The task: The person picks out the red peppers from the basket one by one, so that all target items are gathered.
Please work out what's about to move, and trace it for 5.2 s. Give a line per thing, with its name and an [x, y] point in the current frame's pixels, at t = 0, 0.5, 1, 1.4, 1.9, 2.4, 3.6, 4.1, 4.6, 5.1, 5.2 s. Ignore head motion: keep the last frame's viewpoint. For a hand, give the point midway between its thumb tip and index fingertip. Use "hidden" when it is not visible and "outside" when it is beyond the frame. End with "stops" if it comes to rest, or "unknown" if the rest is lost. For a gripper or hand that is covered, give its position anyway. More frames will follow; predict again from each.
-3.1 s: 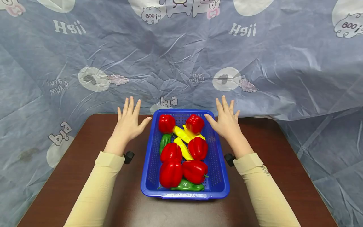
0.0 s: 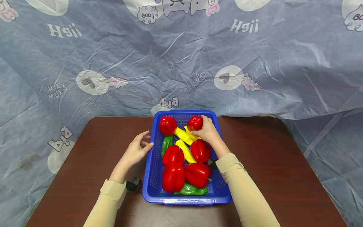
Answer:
red bell pepper: [196, 124] [196, 124] [198, 121] [207, 114] [229, 112] [240, 124] [242, 140] [239, 140] stops
right hand: [201, 123] [202, 124] [205, 121] [215, 113] [239, 108] [251, 119] [250, 135] [246, 135] [245, 135] [247, 124] [246, 122]

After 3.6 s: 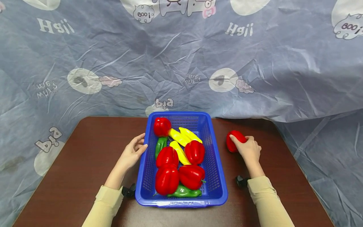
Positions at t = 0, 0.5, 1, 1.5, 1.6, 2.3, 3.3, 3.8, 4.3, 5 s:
red bell pepper: [195, 152] [195, 152] [195, 152] [195, 152] [195, 152] [195, 152] [195, 152] [193, 151] [192, 150] [194, 140]
right hand: [244, 137] [240, 137] [239, 136] [241, 126] [241, 124] [210, 121] [196, 140] [197, 147] [197, 148] [200, 135]

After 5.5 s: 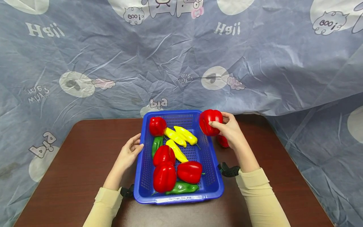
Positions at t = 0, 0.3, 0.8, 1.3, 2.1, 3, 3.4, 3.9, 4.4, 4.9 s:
red bell pepper: [211, 122] [231, 118] [248, 126] [249, 133] [243, 137] stops
right hand: [221, 118] [241, 114] [257, 122] [259, 130] [252, 134] [255, 131] [251, 119] [231, 116] [203, 135] [191, 150]

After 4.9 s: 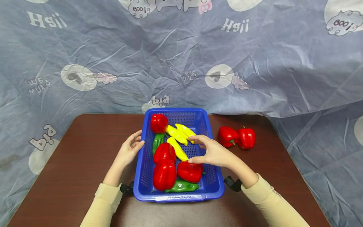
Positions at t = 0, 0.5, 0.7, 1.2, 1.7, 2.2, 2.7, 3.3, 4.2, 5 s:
red bell pepper: [190, 172] [190, 172] [190, 172] [188, 171] [188, 171] [190, 164] [216, 144] [245, 151] [239, 159] [233, 158]
right hand: [193, 149] [191, 164] [190, 166] [191, 173] [192, 174] [193, 166] [221, 143] [252, 149] [245, 158] [241, 154]

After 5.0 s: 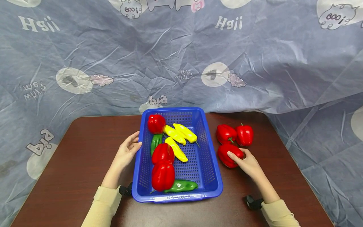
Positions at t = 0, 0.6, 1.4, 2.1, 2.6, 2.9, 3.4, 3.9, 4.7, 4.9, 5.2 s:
red bell pepper: [157, 124] [157, 124] [157, 124] [157, 124] [157, 124] [157, 124] [157, 124] [156, 124] [159, 121] [162, 116] [172, 110]
right hand: [238, 152] [238, 153] [240, 136] [207, 113] [180, 114] [168, 115] [161, 118] [161, 121] [164, 117] [169, 113] [182, 106]

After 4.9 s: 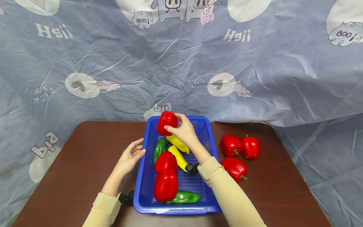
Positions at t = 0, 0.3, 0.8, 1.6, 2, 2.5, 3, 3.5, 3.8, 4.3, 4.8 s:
red bell pepper: [167, 124] [178, 118] [210, 118] [259, 140] [263, 154] [262, 163] [260, 167] stops
right hand: [175, 121] [188, 115] [221, 115] [270, 137] [273, 151] [272, 160] [270, 164] [269, 166] [270, 166] [269, 167] [274, 160]

